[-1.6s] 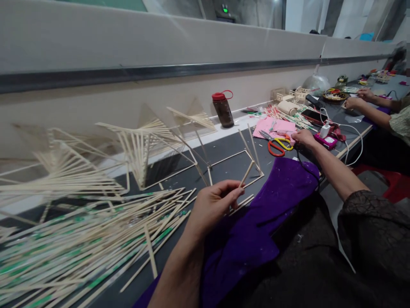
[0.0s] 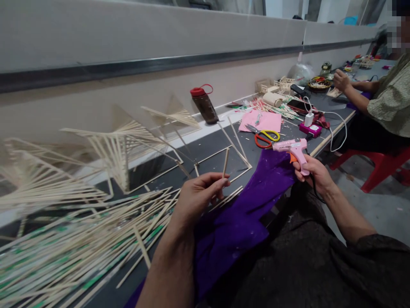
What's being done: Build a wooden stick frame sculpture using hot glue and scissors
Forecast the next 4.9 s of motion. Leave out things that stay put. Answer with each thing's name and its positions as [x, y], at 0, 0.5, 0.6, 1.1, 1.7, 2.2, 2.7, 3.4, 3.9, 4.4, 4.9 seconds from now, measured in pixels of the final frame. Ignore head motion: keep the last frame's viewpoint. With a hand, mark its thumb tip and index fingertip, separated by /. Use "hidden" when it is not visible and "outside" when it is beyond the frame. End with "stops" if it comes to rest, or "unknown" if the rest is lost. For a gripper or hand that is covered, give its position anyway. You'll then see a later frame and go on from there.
thin wooden stick: [224, 171] [212, 167] [191, 167] [142, 171] [150, 174] stops
pink hot glue gun: [294, 150] [289, 163] [281, 168] [244, 165] stops
left hand: [229, 180]/[229, 179] [222, 178]/[222, 176] [207, 176]/[207, 173] [164, 171]/[167, 167] [167, 169]/[170, 171] [171, 168]/[172, 173] [169, 168]/[170, 173] stops
right hand: [301, 167]/[293, 160] [293, 184]/[288, 172] [286, 187]/[285, 180] [247, 178]/[244, 175] [249, 177]/[250, 174] [250, 178]/[251, 178] stops

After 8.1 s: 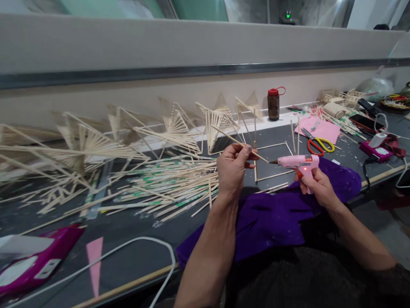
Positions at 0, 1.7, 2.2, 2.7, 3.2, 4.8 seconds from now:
thin wooden stick: [240, 145] [241, 141] [241, 141] [243, 142] [243, 142] [273, 133]
pink hot glue gun: [302, 164] [331, 128] [327, 134] [328, 133] [329, 132] [330, 131]
left hand: [253, 144]/[248, 149] [255, 145]/[251, 149] [256, 145]/[252, 150] [258, 146]/[253, 151] [257, 146]/[253, 151] [283, 137]/[282, 136]
right hand: [301, 178]/[300, 178] [329, 130]/[330, 134] [332, 128]/[333, 130] unknown

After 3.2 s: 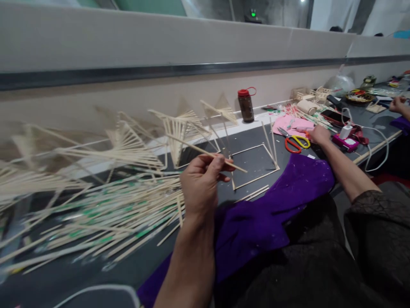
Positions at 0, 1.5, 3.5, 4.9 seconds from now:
thin wooden stick: [207, 153] [246, 137] stops
left hand: [225, 156]/[222, 161] [257, 140]/[257, 139] [254, 143]/[253, 139] [254, 142]/[256, 142]
right hand: [310, 133]/[314, 132] [266, 136]/[262, 139] [267, 138]/[265, 140] [266, 144]/[263, 146]

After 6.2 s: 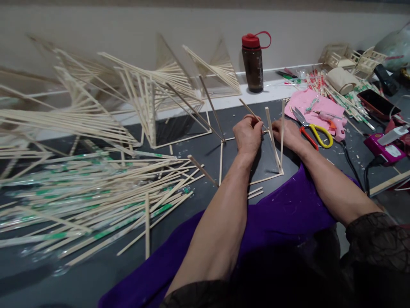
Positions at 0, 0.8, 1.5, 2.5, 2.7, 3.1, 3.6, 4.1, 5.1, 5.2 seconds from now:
thin wooden stick: [252, 114] [255, 115] [255, 115] [262, 115] [260, 115] stops
right hand: [272, 130]/[271, 131] [272, 131]/[270, 132] [271, 130]/[270, 132] [267, 129]/[268, 129] [266, 129]/[268, 129] [264, 128]/[267, 128] [264, 128]/[266, 129] [266, 130]/[267, 130] [274, 131]/[272, 132] [273, 131]/[271, 132]

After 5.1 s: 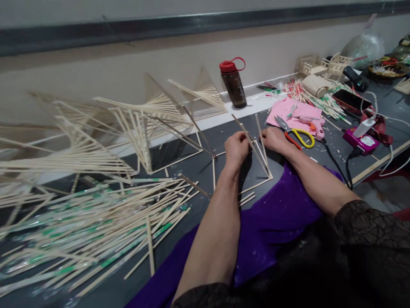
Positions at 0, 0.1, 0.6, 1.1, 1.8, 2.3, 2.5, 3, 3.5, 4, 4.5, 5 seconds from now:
right hand: [260, 140]/[258, 141] [259, 140]/[257, 141] [257, 142]/[256, 141] [258, 141]/[255, 141] [257, 142]/[255, 142] [253, 142]/[255, 142] [250, 143]/[253, 140] [253, 142]/[254, 139] stops

